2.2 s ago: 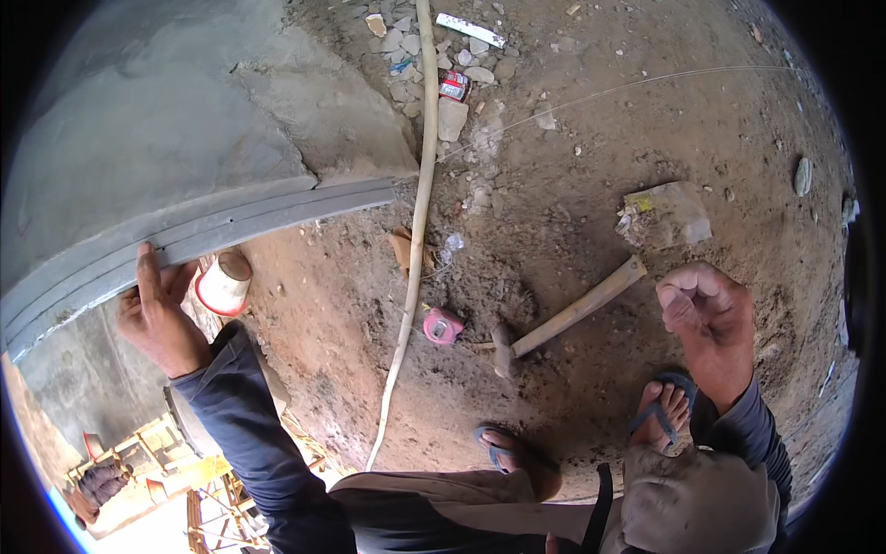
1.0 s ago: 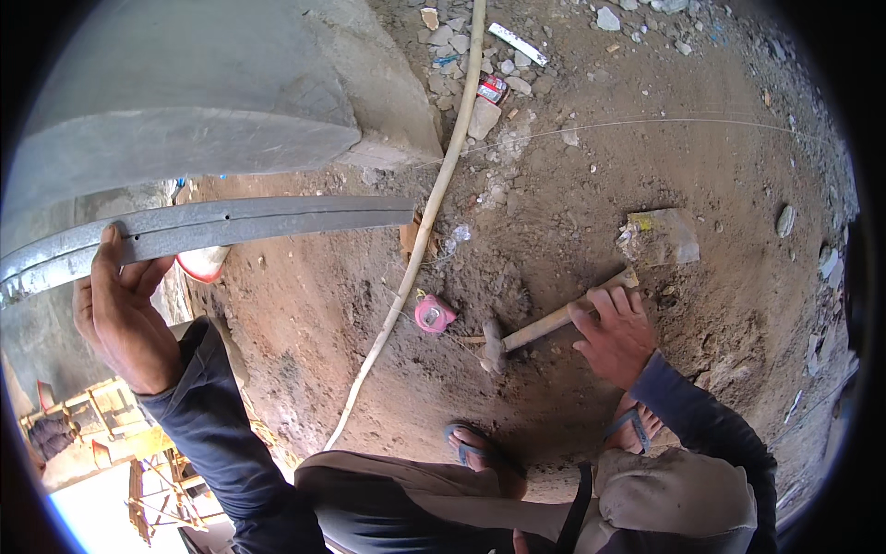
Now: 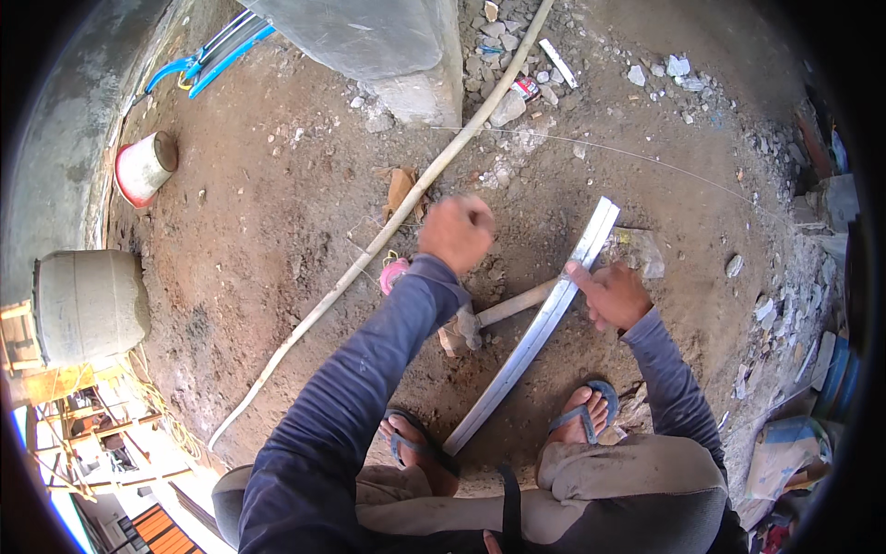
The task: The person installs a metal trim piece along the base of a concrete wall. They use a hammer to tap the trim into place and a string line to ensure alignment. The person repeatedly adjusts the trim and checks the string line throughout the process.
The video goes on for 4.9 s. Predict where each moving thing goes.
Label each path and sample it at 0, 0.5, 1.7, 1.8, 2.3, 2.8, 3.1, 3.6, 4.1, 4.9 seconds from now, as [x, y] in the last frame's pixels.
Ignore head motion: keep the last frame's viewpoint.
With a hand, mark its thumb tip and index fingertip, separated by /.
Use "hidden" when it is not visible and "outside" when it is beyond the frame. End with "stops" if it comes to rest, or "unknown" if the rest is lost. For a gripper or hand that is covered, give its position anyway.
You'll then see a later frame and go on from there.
long silver metal trim bar: [540, 330] [543, 327] [543, 327] [543, 327] [543, 327] [543, 327] [536, 318] [103, 30] outside outside
thin white string line: [609, 148] [572, 144] [572, 149] [574, 151] [572, 154] [618, 153] stops
left hand: [481, 224]/[477, 225] [414, 135]/[417, 137] [417, 133]/[419, 135] [417, 134]/[419, 136] [415, 132]/[418, 134] [436, 159]/[437, 163] [565, 304]/[543, 277] unknown
right hand: [574, 265]/[592, 273] [548, 138]/[546, 131] [545, 137]/[544, 134] [546, 139]/[544, 136] [546, 140]/[540, 135] [601, 148]/[610, 135] [600, 245]/[596, 252] [617, 240]/[613, 241] [588, 276]/[588, 286] [592, 267]/[590, 274]

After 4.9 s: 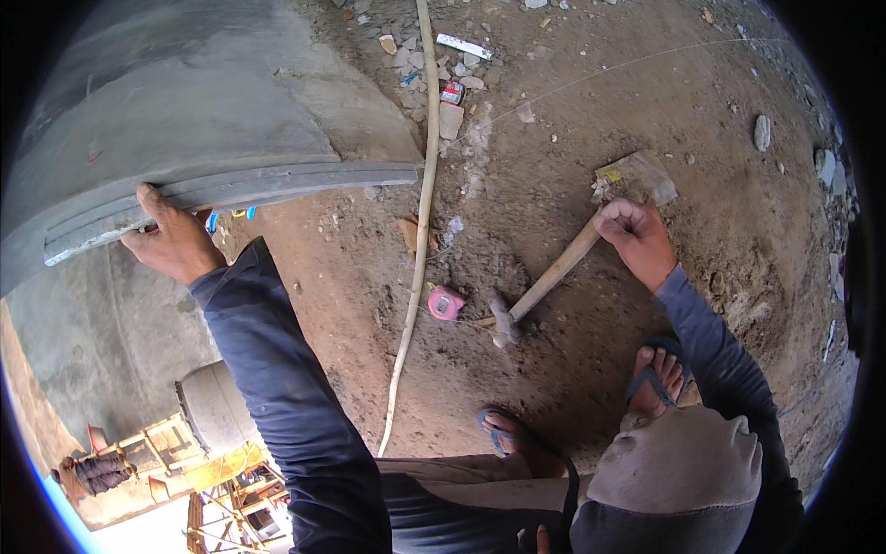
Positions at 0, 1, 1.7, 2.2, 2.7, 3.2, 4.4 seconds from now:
long silver metal trim bar: [221, 191] [144, 226] [566, 298] [557, 312] stops
thin white string line: [609, 68] [609, 68] [609, 68] [592, 74] [588, 88] [578, 96] [645, 51]
left hand: [143, 182]/[142, 205] [138, 215]/[135, 212] [585, 246]/[571, 239] [407, 185]/[412, 184] [414, 174]/[420, 174] [414, 174]/[419, 175] [495, 209]/[486, 213]
right hand: [601, 221]/[604, 228] [593, 230]/[594, 234] [550, 138]/[555, 132] [466, 137]/[465, 131] [471, 136]/[467, 136] [474, 134]/[469, 138] [504, 123]/[486, 95]

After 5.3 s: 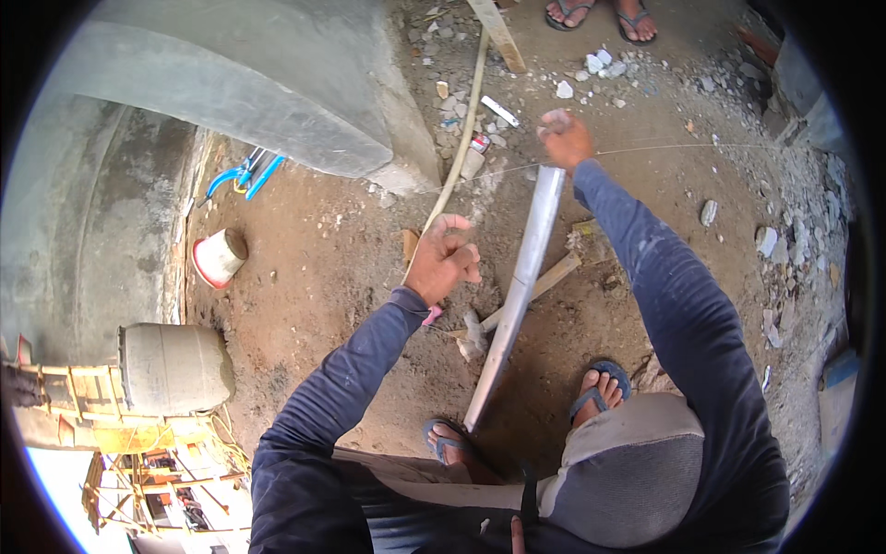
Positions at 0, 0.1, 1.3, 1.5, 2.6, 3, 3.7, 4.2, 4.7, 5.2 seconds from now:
long silver metal trim bar: [521, 294] [536, 316] [318, 248] [258, 246] [296, 160] [302, 164] [296, 161] [297, 157] [290, 177] [525, 344]
left hand: [470, 250]/[469, 233] [461, 248]/[464, 236] [343, 185]/[314, 181] [236, 153]/[231, 166] [243, 123]/[236, 142] [261, 132]/[259, 149] [254, 129]/[253, 146] [263, 129]/[262, 146] [246, 139]/[248, 150] [553, 321]/[540, 314]
right hand: [534, 131]/[538, 128] [528, 131]/[531, 135] [578, 157]/[574, 151] [569, 244]/[568, 246] [558, 317]/[555, 317] [556, 318]/[553, 317] [554, 313]/[553, 314] [555, 313]/[553, 312] [556, 309]/[555, 311] [584, 180]/[584, 175]

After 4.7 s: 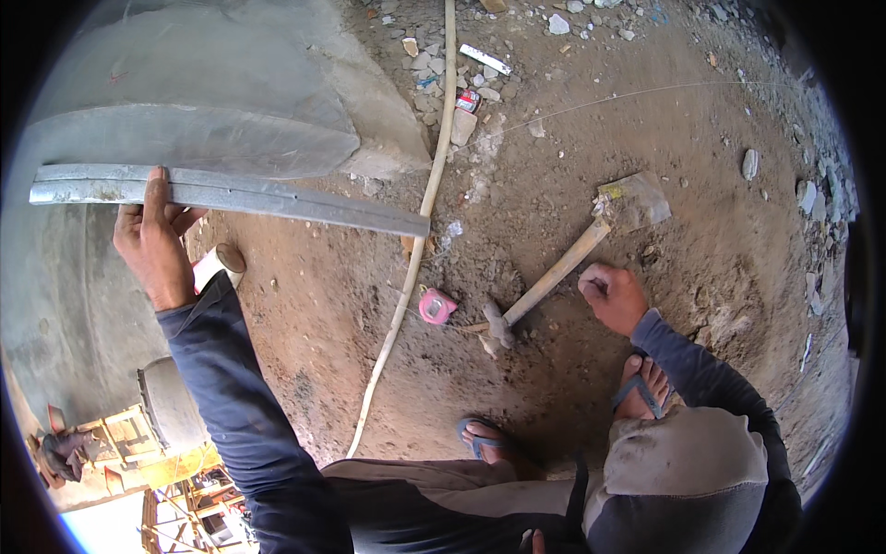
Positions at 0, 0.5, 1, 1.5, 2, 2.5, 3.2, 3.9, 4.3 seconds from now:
long silver metal trim bar: [228, 193] [557, 331] [556, 347] [556, 347] [556, 347] [556, 347] [556, 347] [521, 325] [179, 175]
thin white string line: [623, 94] [623, 94] [623, 94] [605, 107] [595, 112] [588, 112] [626, 90] stops
left hand: [157, 170]/[169, 178] [587, 301]/[571, 292] [401, 193]/[407, 191] [409, 175]/[418, 175] [409, 173]/[416, 174] [409, 173]/[415, 173] [470, 233]/[466, 234] [537, 321]/[531, 314] [137, 171]/[149, 183]
right hand: [588, 282]/[587, 284] [621, 129]/[618, 121] [491, 133]/[487, 127] [491, 135]/[487, 133] [492, 137]/[489, 134] [489, 135]/[484, 134] [615, 214]/[609, 192] [672, 228]/[676, 205] [676, 212]/[676, 204]

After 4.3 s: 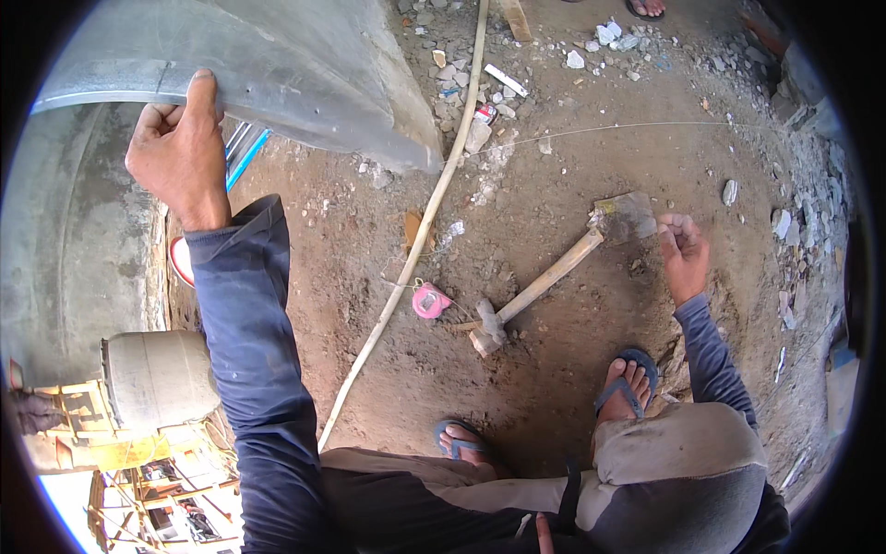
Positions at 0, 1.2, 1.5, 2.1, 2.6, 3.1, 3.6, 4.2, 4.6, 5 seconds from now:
long silver metal trim bar: [235, 97] [285, 102] [278, 95] [296, 87] [676, 86] hidden hidden hidden hidden hidden
left hand: [199, 76]/[201, 97] [281, 80]/[268, 107] [275, 70]/[266, 98] [290, 65]/[276, 93] [654, 145]/[641, 123] [658, 239]/[654, 207] [661, 243]/[657, 219] [663, 246]/[659, 219] [653, 242]/[652, 221] [658, 236]/[657, 214]
right hand: [664, 228]/[664, 222] [656, 246]/[654, 242] [657, 245]/[656, 243] [643, 244]/[642, 243] [685, 157]/[676, 135] unknown

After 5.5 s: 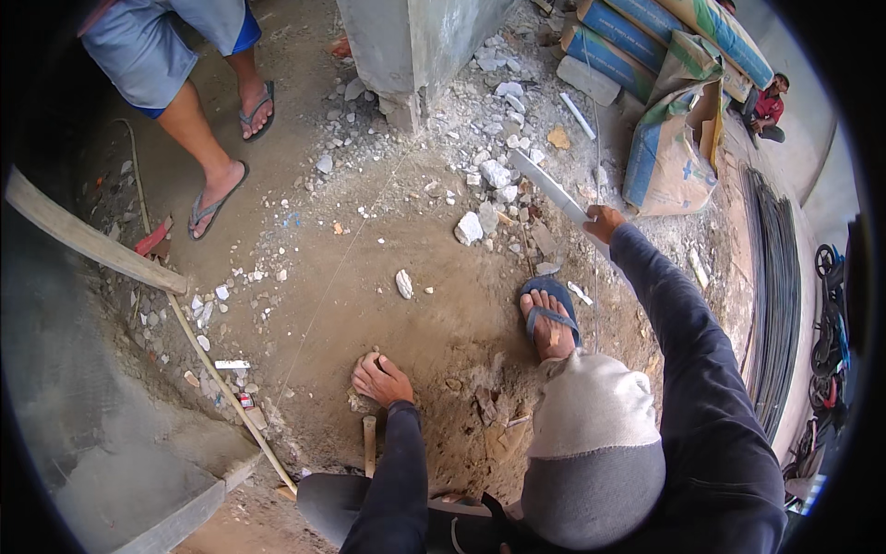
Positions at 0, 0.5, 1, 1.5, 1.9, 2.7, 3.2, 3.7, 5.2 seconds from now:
thin white string line: [327, 287] [327, 287] [334, 273] [338, 271] stops
left hand: [383, 359]/[375, 357] [384, 283]/[377, 282] [414, 148]/[408, 142] [410, 150]/[410, 145] [411, 152]/[410, 147] [412, 151]/[412, 145] stops
right hand: [584, 227]/[588, 219] [455, 126]/[454, 124] [431, 129]/[427, 124] [428, 130]/[428, 126] [430, 131]/[430, 127] [431, 127]/[431, 129] [432, 130]/[432, 130] [436, 131]/[440, 131] [430, 129]/[432, 129]

